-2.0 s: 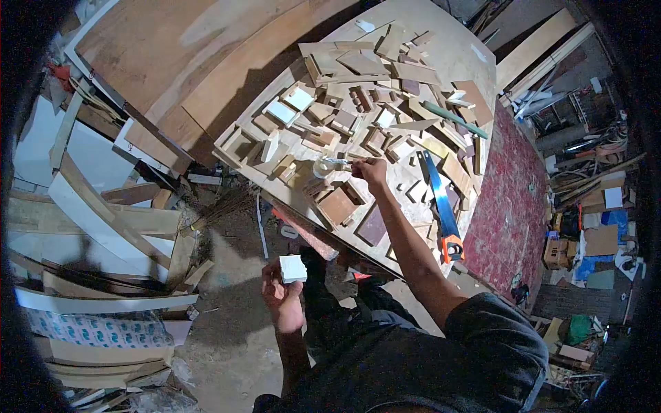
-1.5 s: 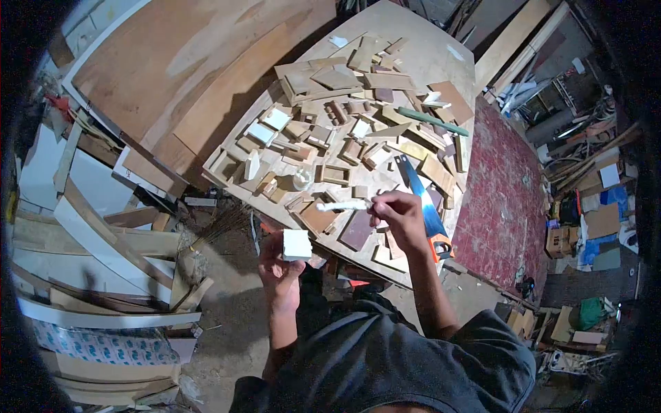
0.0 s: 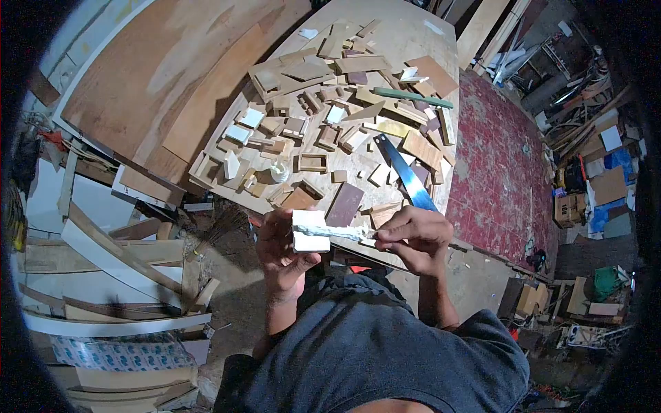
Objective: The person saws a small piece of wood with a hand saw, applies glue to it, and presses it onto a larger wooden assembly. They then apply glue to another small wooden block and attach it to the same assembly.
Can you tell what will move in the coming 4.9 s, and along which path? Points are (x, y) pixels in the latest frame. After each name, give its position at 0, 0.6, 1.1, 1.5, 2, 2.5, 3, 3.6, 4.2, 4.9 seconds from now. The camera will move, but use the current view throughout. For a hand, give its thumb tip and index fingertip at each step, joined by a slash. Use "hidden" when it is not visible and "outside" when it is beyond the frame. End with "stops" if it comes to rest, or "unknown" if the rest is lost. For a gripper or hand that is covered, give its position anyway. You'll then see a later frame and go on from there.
small white square wooden block: (311, 230) (321, 240) (321, 244) (318, 251) (322, 262) (329, 263) (336, 257) (341, 247) (341, 240) (349, 237)
glue-coated applicator stick: (339, 232) (356, 258) (348, 255) (345, 250) (352, 263) (360, 233) (360, 259) (357, 271) (364, 243) (371, 233)
left hand: (320, 256)/(287, 206) (328, 267)/(298, 220) (329, 271)/(298, 222) (327, 278)/(295, 228) (333, 288)/(300, 238) (336, 290)/(307, 240) (345, 283)/(315, 231) (346, 276)/(321, 222) (350, 267)/(319, 217) (359, 261)/(325, 214)
right hand: (383, 242)/(383, 232) (395, 254)/(398, 245) (387, 258)/(389, 250) (384, 255)/(387, 248) (392, 265)/(392, 259) (398, 241)/(400, 239) (395, 260)/(397, 255) (398, 266)/(401, 262) (405, 247)/(409, 243) (404, 240)/(405, 236)

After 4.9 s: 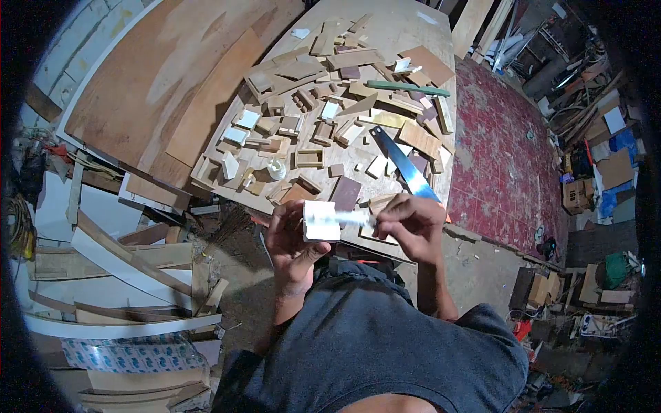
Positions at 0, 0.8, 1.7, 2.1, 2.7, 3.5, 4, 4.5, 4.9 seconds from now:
small white square wooden block: (321, 221) (314, 221) (308, 222) (311, 222) (306, 217) (263, 222) (258, 215) (282, 224) (295, 234)
glue-coated applicator stick: (346, 217) (349, 223) (330, 214) (335, 212) (344, 203) (286, 220) (273, 214) (296, 231) (321, 214)
left hand: (331, 244)/(299, 200) (324, 244)/(295, 201) (314, 244)/(286, 202) (320, 246)/(291, 202) (315, 238)/(284, 200) (269, 238)/(248, 212) (262, 233)/(244, 202) (281, 247)/(271, 205) (285, 254)/(285, 211)
right hand: (381, 223)/(382, 219) (391, 222)/(392, 217) (368, 221)/(367, 218) (372, 220)/(372, 215) (383, 210)/(384, 207) (315, 223)/(316, 219) (311, 226)/(303, 218) (335, 233)/(336, 230) (363, 221)/(364, 213)

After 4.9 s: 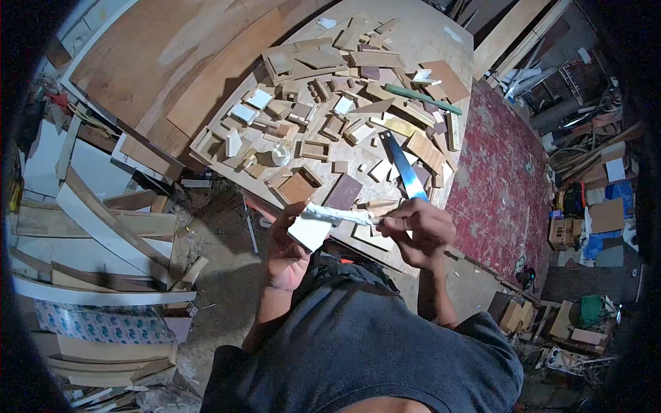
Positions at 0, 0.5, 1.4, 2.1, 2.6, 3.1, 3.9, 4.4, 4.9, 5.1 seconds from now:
small white square wooden block: (310, 230) (315, 229) (349, 229) (324, 235) (288, 234) (307, 256) (305, 249) (206, 211) (226, 243) (232, 238)
glue-coated applicator stick: (343, 215) (342, 212) (379, 225) (359, 219) (323, 239) (337, 236) (329, 231) (303, 172) (282, 150) (281, 151)
left hand: (299, 251)/(300, 204) (290, 245)/(305, 211) (316, 223)/(348, 222) (305, 246)/(323, 223) (285, 257)/(279, 215) (308, 280)/(289, 233) (309, 271)/(287, 226) (210, 223)/(196, 208) (229, 252)/(216, 240) (235, 247)/(221, 230)
right hand: (384, 229)/(388, 221) (385, 221)/(388, 216) (415, 232)/(416, 228) (389, 238)/(391, 234) (350, 257)/(351, 255) (367, 266)/(370, 259) (364, 257)/(364, 252) (315, 176)/(318, 176) (284, 150)/(286, 147) (293, 142)/(301, 135)

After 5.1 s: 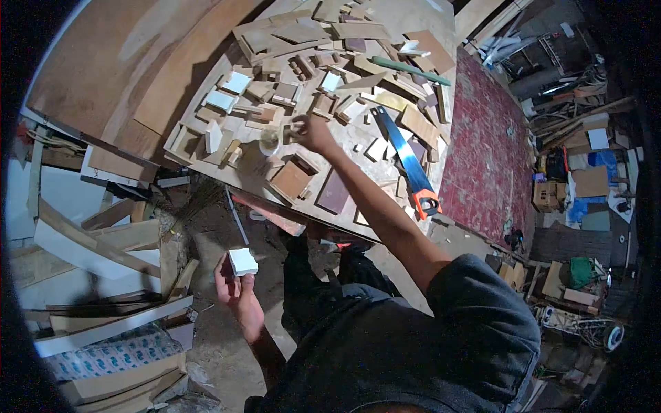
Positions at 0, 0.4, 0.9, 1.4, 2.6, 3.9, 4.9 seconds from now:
small white square wooden block: (243, 262) (269, 239) (298, 230) (330, 239) (429, 225) (448, 227) (445, 212)
L-shaped wooden panel assembly: (388, 192) (388, 192) (388, 192) (385, 191) (457, 224) (470, 232) (467, 223)
left hand: (249, 274)/(227, 254) (273, 250)/(250, 229) (305, 243)/(279, 217) (338, 252)/(311, 225) (424, 249)/(420, 201) (442, 253)/(445, 205) (445, 234)/(443, 189)
right hand: (287, 130)/(294, 122) (383, 187)/(385, 188) (371, 206)/(397, 193) (372, 204)/(395, 193) (423, 276)/(424, 213) (433, 286)/(429, 222) (446, 271)/(445, 193)

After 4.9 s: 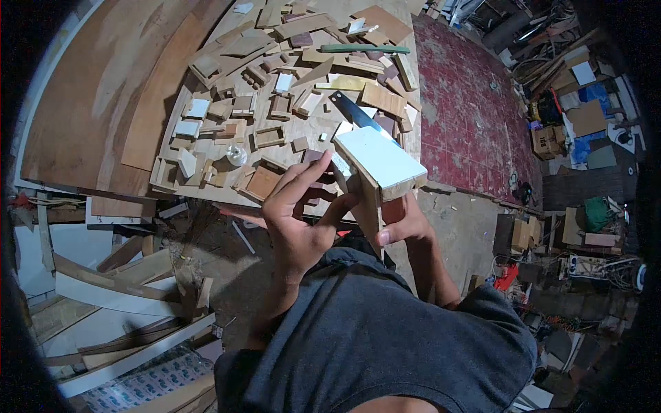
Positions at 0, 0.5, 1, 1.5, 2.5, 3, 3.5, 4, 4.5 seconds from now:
small white square wooden block: (344, 176) (344, 173) (340, 161) (333, 162) (357, 169) (358, 164) (362, 160) (370, 160) (347, 163)
L-shaped wooden panel assembly: (375, 181) (373, 178) (362, 169) (352, 174) (383, 194) (384, 191) (384, 187) (389, 187) (379, 189)
left hand: (354, 198)/(332, 153) (350, 195)/(331, 150) (340, 181)/(327, 146) (342, 193)/(333, 158) (354, 191)/(339, 151) (354, 187)/(339, 148) (360, 185)/(339, 147) (367, 188)/(348, 148) (346, 179)/(329, 148)
right hand: (376, 238)/(373, 156) (377, 231)/(369, 154) (369, 207)/(349, 165) (353, 206)/(340, 170) (437, 172)/(372, 159) (435, 168)/(371, 155) (430, 160)/(366, 152) (427, 159)/(358, 157) (409, 173)/(348, 175)

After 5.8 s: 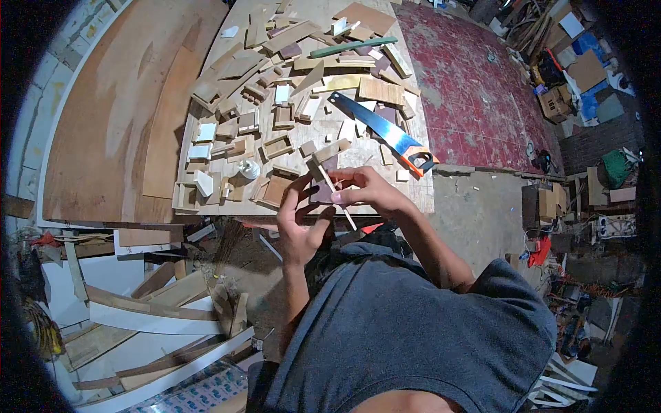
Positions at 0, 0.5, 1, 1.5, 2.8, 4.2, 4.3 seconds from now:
small white square wooden block: (315, 170) (322, 173) (336, 172) hidden hidden hidden hidden
L-shaped wooden panel assembly: (332, 181) (336, 179) (353, 175) (360, 171) (362, 161) stops
tiny pale wooden block: (402, 176) (402, 176) (402, 176) (402, 176) (402, 176) (400, 168) (385, 167)
left hand: (329, 208)/(310, 179) (333, 208)/(320, 180) (352, 205)/(335, 175) (315, 215)/(295, 195) (314, 235)/(296, 222) (319, 224)/(312, 219) (317, 224)/(310, 218)
right hand: (336, 200)/(324, 180) (339, 198)/(336, 179) (353, 198)/(344, 182) (354, 190)/(368, 172) (362, 177)/(369, 150) (397, 173)/(403, 166) (384, 166)/(382, 164)

